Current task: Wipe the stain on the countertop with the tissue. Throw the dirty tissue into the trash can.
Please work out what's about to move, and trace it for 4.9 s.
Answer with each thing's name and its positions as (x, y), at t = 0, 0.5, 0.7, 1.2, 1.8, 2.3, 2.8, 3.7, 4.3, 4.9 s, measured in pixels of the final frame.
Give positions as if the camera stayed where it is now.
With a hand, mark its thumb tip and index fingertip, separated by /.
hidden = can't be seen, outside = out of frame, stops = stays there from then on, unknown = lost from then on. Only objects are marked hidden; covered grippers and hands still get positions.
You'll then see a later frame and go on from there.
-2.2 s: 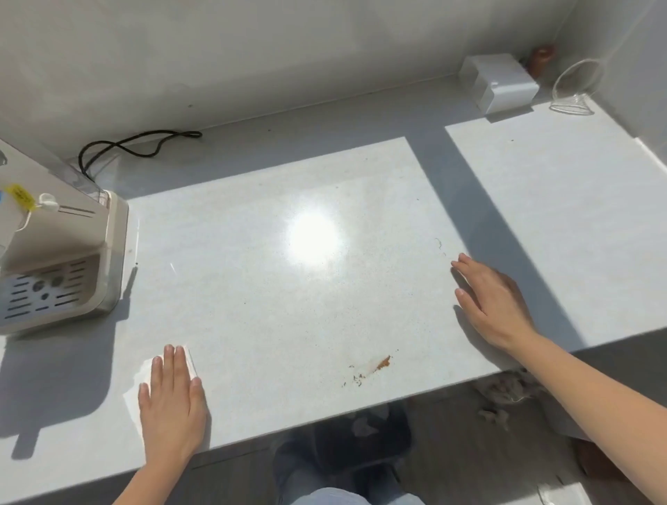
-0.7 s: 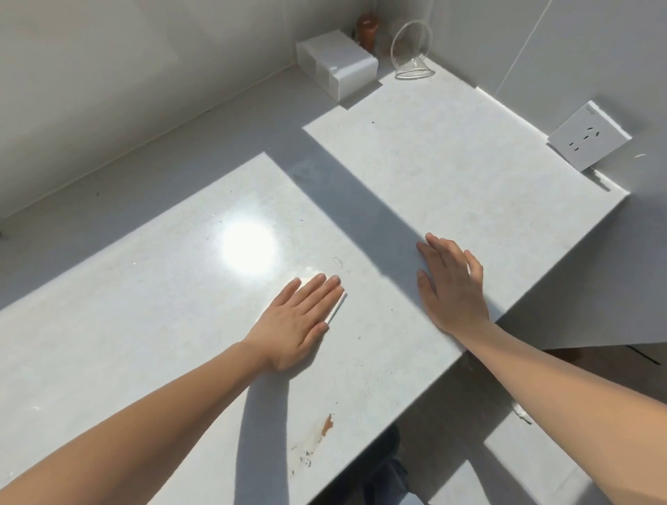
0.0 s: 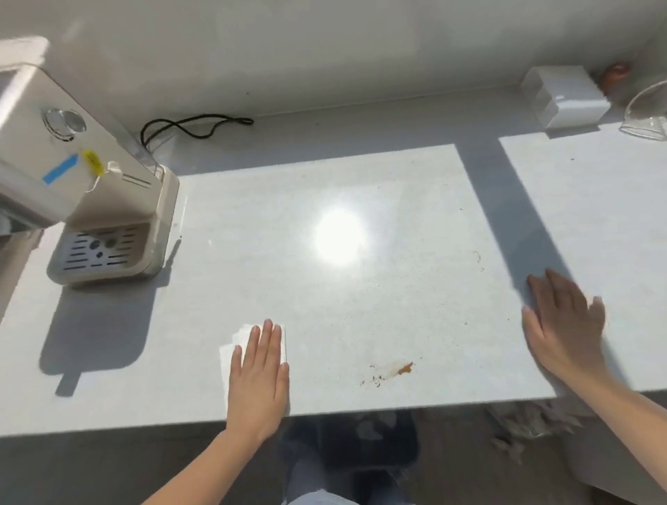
white tissue: (250, 360) (218, 329) (198, 294) (337, 222) (222, 342) (377, 370) (409, 369) (420, 396) (420, 423) (325, 336)
left hand: (278, 362)/(270, 325) (242, 327)/(232, 297) (223, 293)/(211, 269) (359, 227)/(361, 200) (250, 352)/(246, 315) (405, 378)/(396, 332) (434, 389)/(441, 349) (434, 430)/(473, 422) (393, 428)/(429, 378) (313, 343)/(331, 338)
right hand: (530, 308)/(534, 285) (443, 280)/(439, 255) (445, 278)/(445, 254) (449, 274)/(447, 252) (446, 278)/(445, 256) (529, 303)/(538, 289) (530, 302)/(538, 286) (543, 308)/(545, 294) (402, 426)/(410, 387) (332, 334)/(341, 341)

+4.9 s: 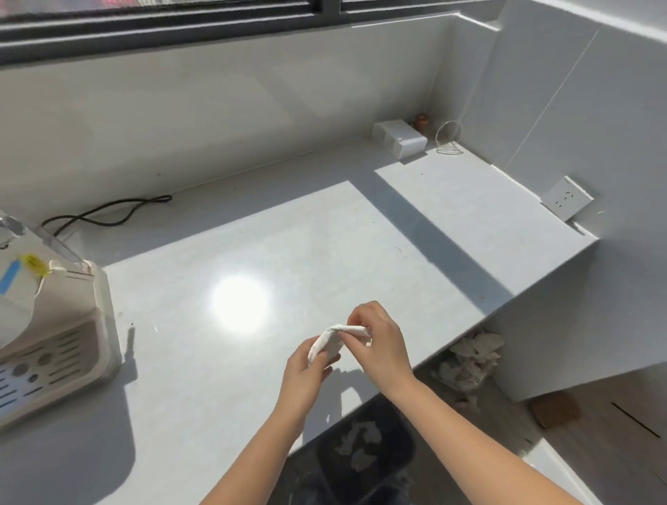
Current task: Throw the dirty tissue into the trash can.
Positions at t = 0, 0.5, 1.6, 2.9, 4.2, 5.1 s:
white tissue: (333, 336) (305, 361) (250, 253) (300, 323) (325, 394) (395, 483)
left hand: (326, 347)/(337, 338) (302, 350)/(335, 363) (196, 337)/(184, 316) (202, 337)/(187, 315) (308, 345)/(316, 331) (389, 472)/(397, 484)
right hand: (339, 332)/(349, 333) (307, 367)/(294, 350) (246, 255)/(249, 256) (294, 327)/(294, 325) (317, 391)/(317, 389) (399, 474)/(393, 465)

